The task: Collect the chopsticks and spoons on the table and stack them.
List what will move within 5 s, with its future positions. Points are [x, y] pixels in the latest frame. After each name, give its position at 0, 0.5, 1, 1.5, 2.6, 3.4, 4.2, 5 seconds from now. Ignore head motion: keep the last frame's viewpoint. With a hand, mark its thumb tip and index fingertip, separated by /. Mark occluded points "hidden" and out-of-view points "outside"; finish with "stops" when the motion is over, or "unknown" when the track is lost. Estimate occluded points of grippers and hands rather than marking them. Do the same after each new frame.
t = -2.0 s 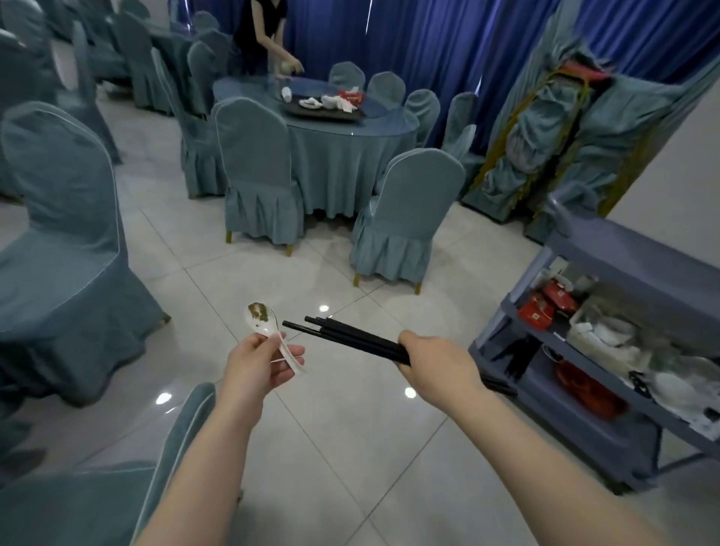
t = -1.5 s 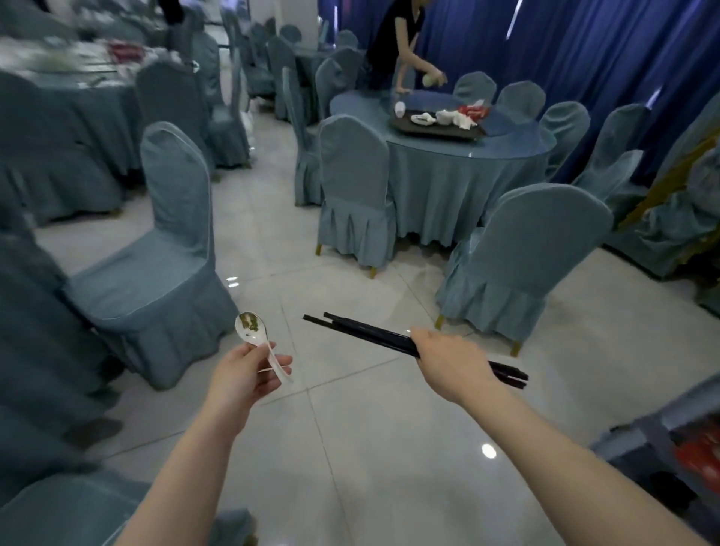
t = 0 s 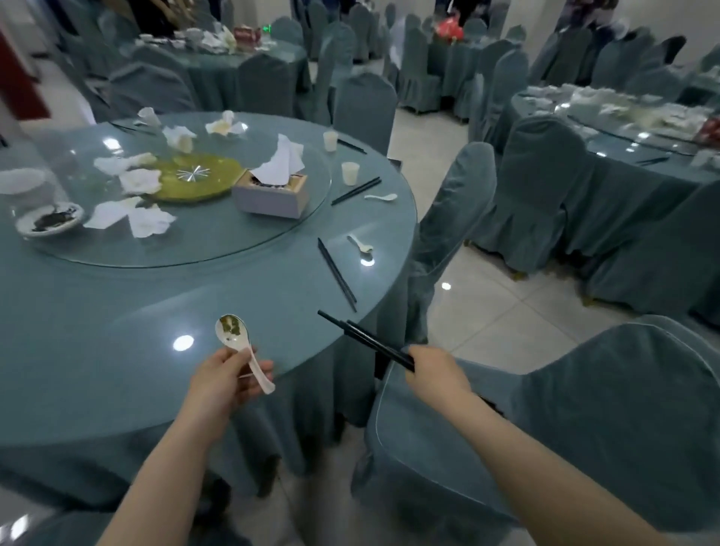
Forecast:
bundle of black chopsticks: [388, 350] [341, 266] [329, 255] [337, 253] [353, 235] [385, 281] outside outside
white spoon stack: [242, 349] [226, 258] [222, 248] [245, 250] [263, 265] [348, 317] outside outside
white soup spoon: [361, 244] [361, 244] [361, 244] [361, 244] [330, 259] [352, 314] hidden hidden
left hand: [245, 349]/[256, 351] [229, 258]/[236, 259] [224, 250]/[232, 251] [248, 251]/[254, 252] [261, 267]/[265, 272] [346, 319]/[343, 321] outside outside
right hand: [407, 367]/[411, 370] [361, 279]/[361, 284] [332, 274]/[341, 269] [346, 265]/[353, 268] [345, 249]/[345, 246] [367, 300]/[373, 299] outside outside

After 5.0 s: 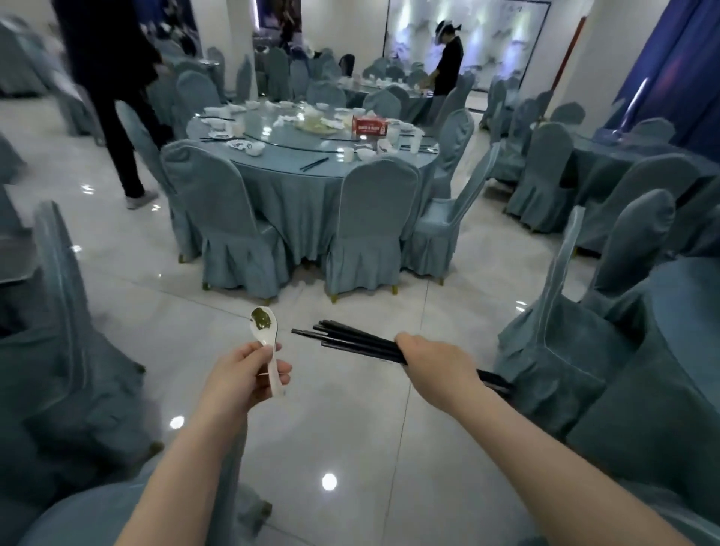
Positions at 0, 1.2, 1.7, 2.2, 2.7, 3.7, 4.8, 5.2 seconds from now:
bundle of black chopsticks: [385, 349] [118, 209] outside outside outside outside outside outside
white spoon stack: [268, 341] [55, 255] outside outside outside outside outside outside
left hand: [269, 347]/[281, 348] [58, 256]/[69, 253] outside outside outside outside outside outside
right hand: [409, 353]/[408, 355] [148, 211]/[150, 209] [3, 204]/[14, 198] outside outside outside outside outside

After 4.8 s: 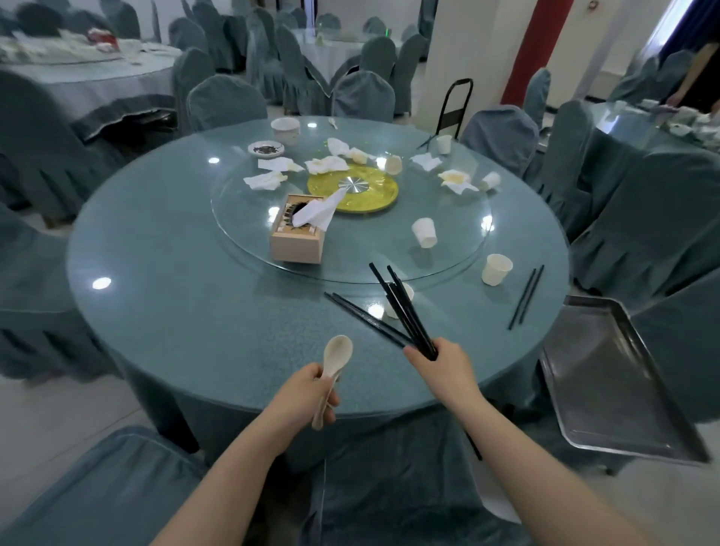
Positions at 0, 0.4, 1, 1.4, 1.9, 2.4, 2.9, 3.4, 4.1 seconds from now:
bundle of black chopsticks: [416, 329] [405, 330] [393, 336] [407, 348] [419, 362] [503, 323] [528, 318] [525, 304] [514, 307]
white spoon stack: [331, 371] [298, 379] [287, 402] [297, 405] [330, 377] [452, 361] [483, 352] [484, 341] [501, 345]
pair of black chopsticks: [369, 320] [369, 320] [382, 333] hidden hidden hidden hidden hidden hidden
left hand: [328, 377]/[338, 381] [304, 380]/[309, 390] [285, 394]/[299, 409] [298, 401]/[312, 414] [331, 374]/[344, 388] [450, 355]/[465, 367] [480, 345]/[496, 355] [482, 337]/[494, 343] [498, 340]/[509, 342]
right hand: [407, 347]/[419, 360] [420, 350]/[424, 354] [415, 349]/[419, 353] [434, 369]/[437, 365] [437, 382]/[447, 381] [523, 342]/[538, 349] [544, 322]/[545, 324] [541, 303]/[521, 287] [526, 302]/[520, 294]

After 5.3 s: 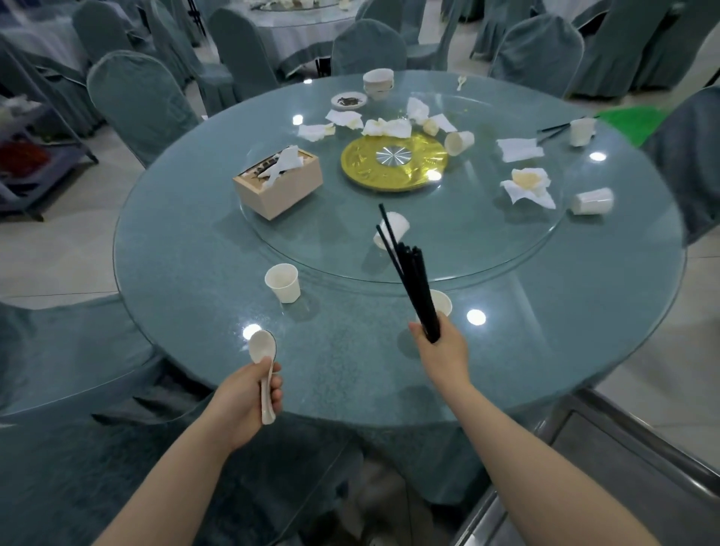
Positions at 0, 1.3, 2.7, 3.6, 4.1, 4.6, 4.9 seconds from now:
bundle of black chopsticks: [421, 295] hidden outside outside outside [690, 15] [647, 33]
white spoon stack: [264, 364] outside outside outside outside [687, 63] [679, 85]

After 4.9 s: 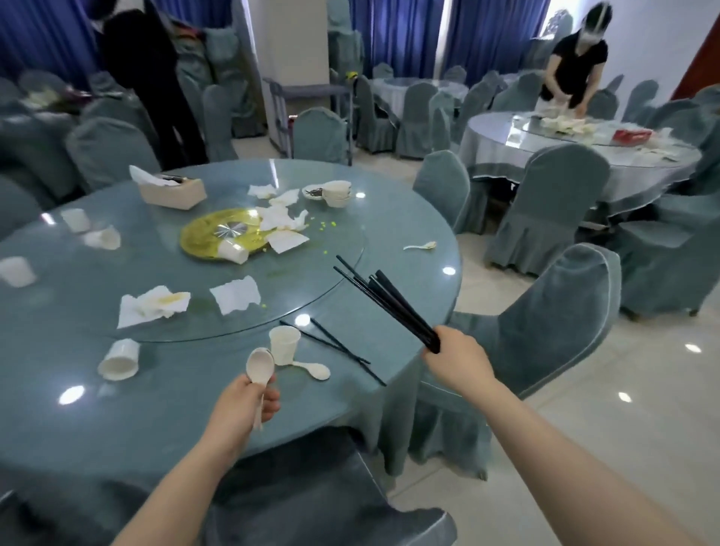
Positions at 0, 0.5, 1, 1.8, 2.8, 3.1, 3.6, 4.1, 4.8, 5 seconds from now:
bundle of black chopsticks: [403, 312] [358, 325] [332, 319] [329, 323] [336, 330] [349, 333] [413, 327] [550, 303] [672, 238] [648, 219]
white spoon stack: [260, 376] [295, 385] [317, 376] [307, 358] [295, 387] [306, 387] [362, 386] [483, 343] [601, 244] [575, 227]
left hand: [260, 385]/[273, 381] [291, 395]/[292, 385] [296, 401]/[310, 370] [308, 361]/[305, 364] [308, 391]/[299, 396] [318, 384]/[323, 402] [378, 387]/[383, 402] [498, 351]/[499, 363] [609, 252]/[612, 256] [582, 234]/[585, 238]
right hand: [425, 347]/[427, 351] [384, 347]/[384, 350] [340, 342]/[349, 338] [337, 342]/[349, 341] [356, 350]/[364, 342] [368, 349]/[377, 344] [429, 345]/[435, 341] [576, 314]/[578, 307] [700, 239]/[698, 235] [674, 221]/[671, 216]

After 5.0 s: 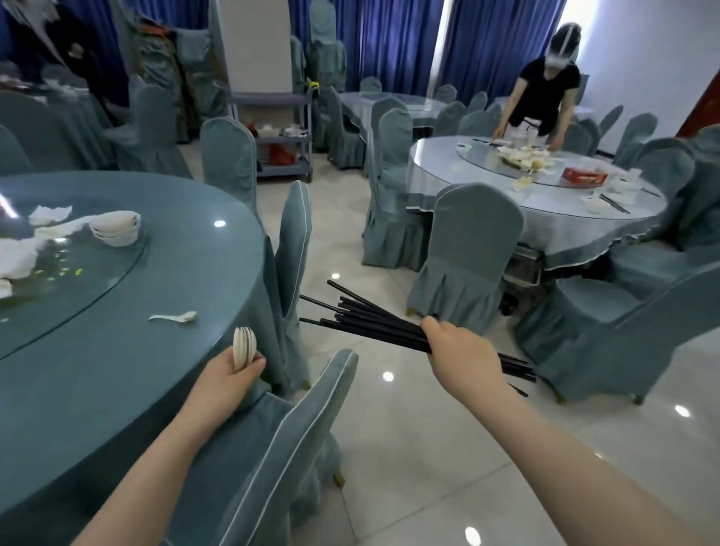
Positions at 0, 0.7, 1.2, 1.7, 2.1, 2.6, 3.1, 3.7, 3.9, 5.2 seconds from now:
bundle of black chopsticks: [407, 334] [361, 235] [296, 215] [230, 216] [214, 231] [201, 245] [206, 234] stops
white spoon stack: [243, 348] [279, 262] [249, 267] [182, 294] [173, 316] [193, 284] [201, 256] [193, 247] [182, 249] [183, 246]
white soup spoon: [174, 317] [174, 317] [174, 317] [174, 317] [162, 309] [191, 276] [198, 250] [207, 240] [189, 228] [188, 240]
left hand: [261, 361]/[258, 368] [288, 267]/[285, 273] [259, 269]/[261, 275] [192, 295]/[193, 299] [190, 317]/[182, 322] [207, 283]/[204, 284] [213, 256]/[205, 257] [210, 247]/[199, 246] [178, 243]/[187, 251] [187, 244]/[186, 245]
right hand: [439, 345]/[433, 337] [376, 236]/[379, 233] [306, 219]/[306, 215] [236, 215]/[235, 214] [219, 229]/[216, 230] [208, 249]/[199, 245] [200, 244]/[187, 250] [208, 231]/[209, 232] [199, 225]/[199, 223] [205, 232]/[200, 237]

